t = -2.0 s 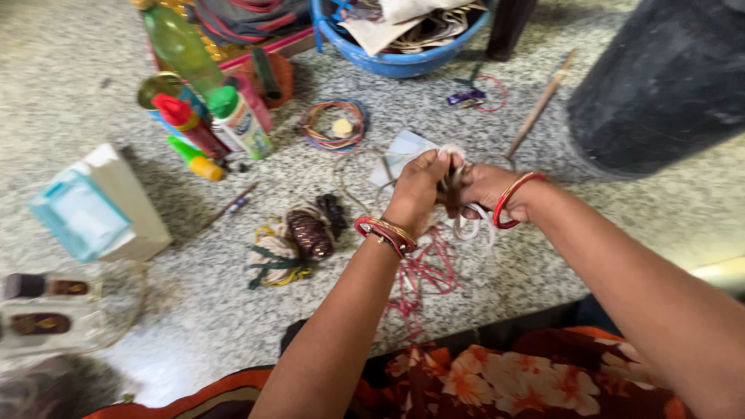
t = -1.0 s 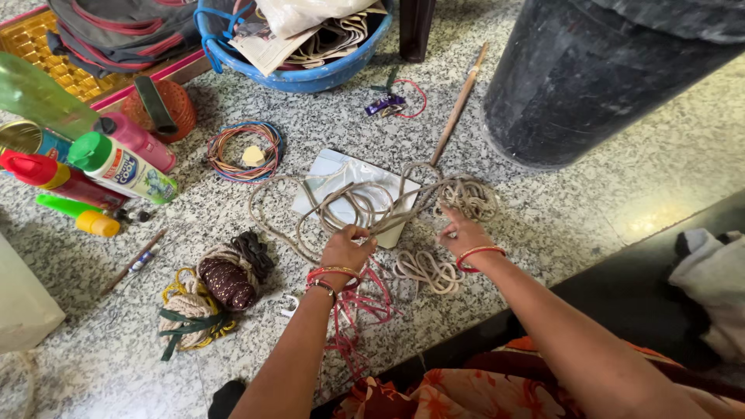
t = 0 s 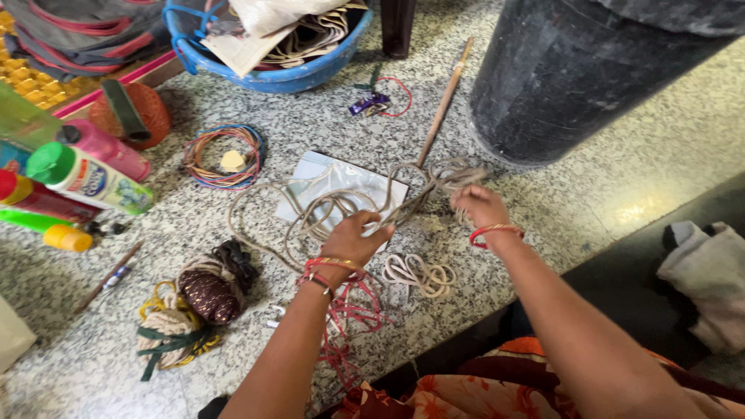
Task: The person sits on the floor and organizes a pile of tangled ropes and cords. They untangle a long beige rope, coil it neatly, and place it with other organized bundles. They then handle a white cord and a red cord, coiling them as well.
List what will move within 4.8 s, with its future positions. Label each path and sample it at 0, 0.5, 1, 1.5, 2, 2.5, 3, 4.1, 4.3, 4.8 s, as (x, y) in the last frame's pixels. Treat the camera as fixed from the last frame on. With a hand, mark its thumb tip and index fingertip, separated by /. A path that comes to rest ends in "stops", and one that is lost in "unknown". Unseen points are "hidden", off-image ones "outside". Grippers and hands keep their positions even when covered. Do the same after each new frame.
long beige rope: (378, 204) (372, 186) (375, 208) (376, 215) (379, 208) (372, 210) (372, 201) (355, 188) (352, 188) (384, 212)
left hand: (392, 230)/(376, 218) (397, 215)/(384, 179) (309, 178)/(325, 179) (281, 192)/(312, 190) (379, 243)/(374, 205) (333, 196)/(335, 194) (333, 192)/(334, 196) (304, 164)/(310, 167) (305, 162)/(312, 167) (387, 181)/(375, 154)
right hand: (456, 200)/(457, 203) (452, 179)/(441, 193) (422, 202)/(415, 194) (443, 161)/(430, 174) (435, 196)/(439, 192) (440, 202)/(438, 208) (454, 195)/(457, 200) (447, 140)/(435, 147) (447, 138)/(435, 144) (393, 168)/(388, 182)

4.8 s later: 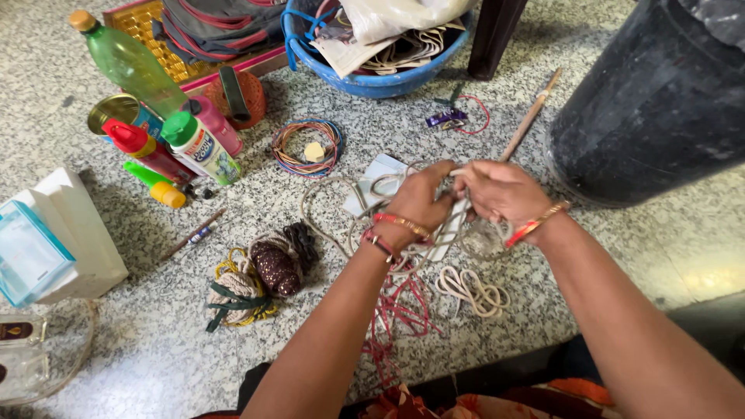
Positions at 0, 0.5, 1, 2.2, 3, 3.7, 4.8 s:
long beige rope: (448, 215) (412, 228) (389, 245) (325, 325) (389, 277) (387, 259) (395, 254)
left hand: (454, 188)/(446, 163) (271, 160)/(272, 164) (190, 160)/(186, 160) outside outside outside outside
right hand: (464, 176)/(456, 189) (561, 195)/(591, 198) (595, 209)/(615, 227) (416, 8)/outside outside (621, 39)/(624, 10) outside

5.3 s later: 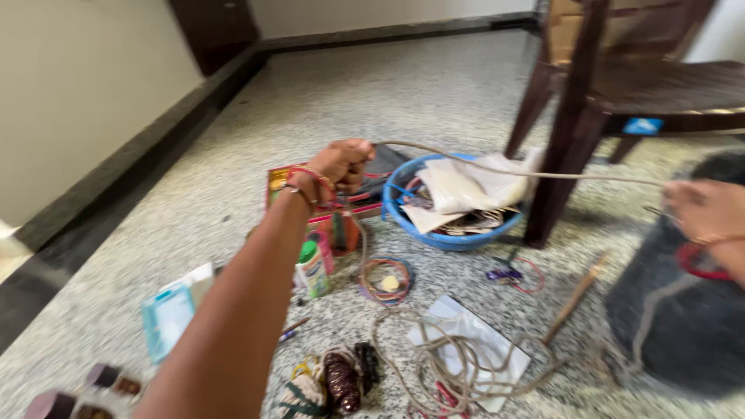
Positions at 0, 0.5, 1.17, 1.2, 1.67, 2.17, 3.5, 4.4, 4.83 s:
long beige rope: (454, 355) (470, 347) (478, 357) (477, 355) (467, 344) (467, 349) (478, 345) (518, 343) (511, 345)
left hand: (367, 144)/(366, 157) (461, 161)/(452, 179) (375, 153)/(366, 168) (367, 155)/(359, 169) (367, 146)/(359, 166) (489, 176)/(476, 193) (430, 191)/(424, 203) (414, 180)/(405, 203) (346, 189)/(342, 196)
right hand: (660, 192)/(668, 198) (524, 164)/(519, 152) (646, 187)/(630, 187) (650, 186)/(638, 188) (653, 211)/(647, 204) (560, 183)/(547, 178) (666, 255)/(677, 250) (635, 191)/(613, 193) unknown

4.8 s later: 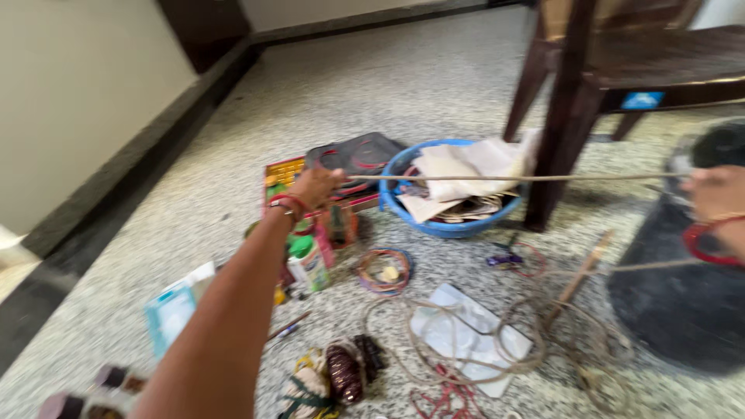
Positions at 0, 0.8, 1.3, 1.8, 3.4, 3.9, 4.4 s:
long beige rope: (512, 335) (526, 336) (539, 333) (523, 331) (547, 335) (518, 334) (540, 339)
left hand: (340, 179)/(337, 186) (497, 170)/(484, 191) (419, 163)/(407, 186) (341, 153)/(336, 177) (423, 153)/(418, 176) (399, 148)/(397, 170) (456, 160)/(451, 181)

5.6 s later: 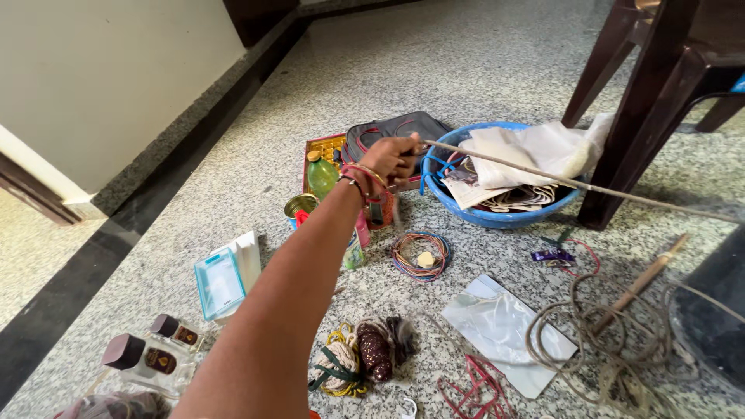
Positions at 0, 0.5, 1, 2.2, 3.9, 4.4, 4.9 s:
long beige rope: (600, 332) (613, 335) (585, 334) (609, 327) (597, 312) (593, 307) (617, 322)
left hand: (415, 135)/(408, 155) (419, 134)/(411, 151) (506, 164)/(497, 184) (420, 120)/(418, 143) (376, 114)/(373, 136) (437, 99)/(450, 108) (524, 143)/(542, 143)

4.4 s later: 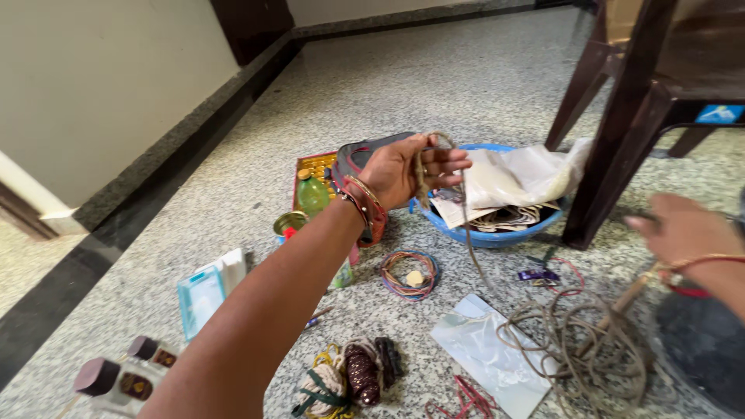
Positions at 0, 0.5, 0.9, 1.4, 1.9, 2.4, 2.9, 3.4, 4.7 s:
long beige rope: (582, 343) (606, 359) (596, 373) (594, 366) (603, 351) (605, 350) (603, 356) (597, 356) (421, 308)
left hand: (424, 134)/(437, 143) (508, 178)/(526, 177) (507, 237)/(493, 233) (500, 241)/(496, 245) (525, 260)/(537, 242) (505, 235)/(500, 240) (514, 230)/(511, 221) (460, 213)/(459, 216) (396, 231)/(374, 233)
right hand: (631, 220)/(658, 214) (526, 197)/(531, 185) (505, 238)/(502, 246) (524, 217)/(509, 237) (587, 168)/(580, 153) (632, 177)/(645, 146) (583, 192)/(554, 222) (627, 169)/(601, 168) (421, 228)/(403, 252)

